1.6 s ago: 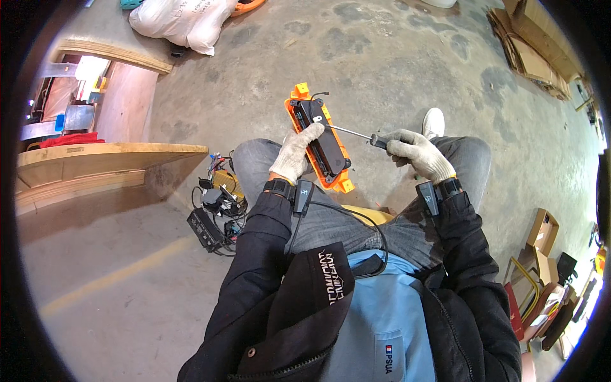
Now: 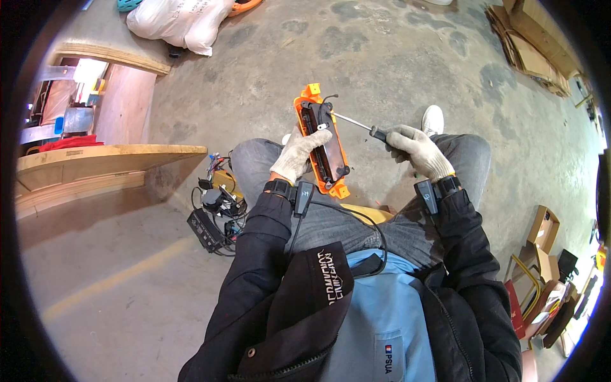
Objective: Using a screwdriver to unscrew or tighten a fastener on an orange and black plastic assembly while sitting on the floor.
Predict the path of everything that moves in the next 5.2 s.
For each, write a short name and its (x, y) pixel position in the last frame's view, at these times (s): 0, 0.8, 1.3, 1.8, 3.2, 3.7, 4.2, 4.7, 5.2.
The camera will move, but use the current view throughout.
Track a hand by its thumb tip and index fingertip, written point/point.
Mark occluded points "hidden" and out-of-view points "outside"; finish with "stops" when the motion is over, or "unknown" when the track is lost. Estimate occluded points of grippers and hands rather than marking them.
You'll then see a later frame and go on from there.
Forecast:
orange and black plastic assembly: (323, 141) (343, 152) (345, 152) (344, 150) (340, 147) (341, 147) (341, 147) (328, 138) (317, 134)
left hand: (327, 134)/(323, 124) (355, 150)/(352, 132) (361, 152)/(355, 134) (357, 148)/(353, 131) (351, 140)/(346, 127) (352, 141)/(348, 129) (352, 141)/(347, 125) (329, 125)/(330, 119) (309, 119)/(314, 112)
right hand: (390, 137)/(384, 139) (358, 146)/(357, 135) (359, 147)/(362, 140) (367, 140)/(367, 136) (363, 152)/(358, 138) (363, 151)/(358, 137) (363, 155)/(358, 142) (375, 150)/(376, 131) (390, 143)/(386, 122)

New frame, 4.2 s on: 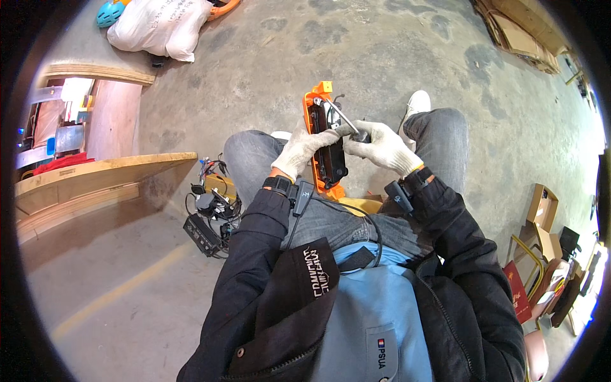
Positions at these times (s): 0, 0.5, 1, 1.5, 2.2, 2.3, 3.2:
orange and black plastic assembly: (326, 140) (312, 132) (300, 130) stops
screwdriver with black and red handle: (356, 132) (368, 124) (365, 117) (361, 125) (351, 119) stops
left hand: (336, 134)/(330, 118) (311, 119)/(312, 113) (290, 115)/(296, 108) stops
right hand: (347, 147)/(342, 134) (360, 141)/(360, 121) (373, 132)/(369, 111) (383, 118)/(375, 121) (380, 113)/(373, 110) stops

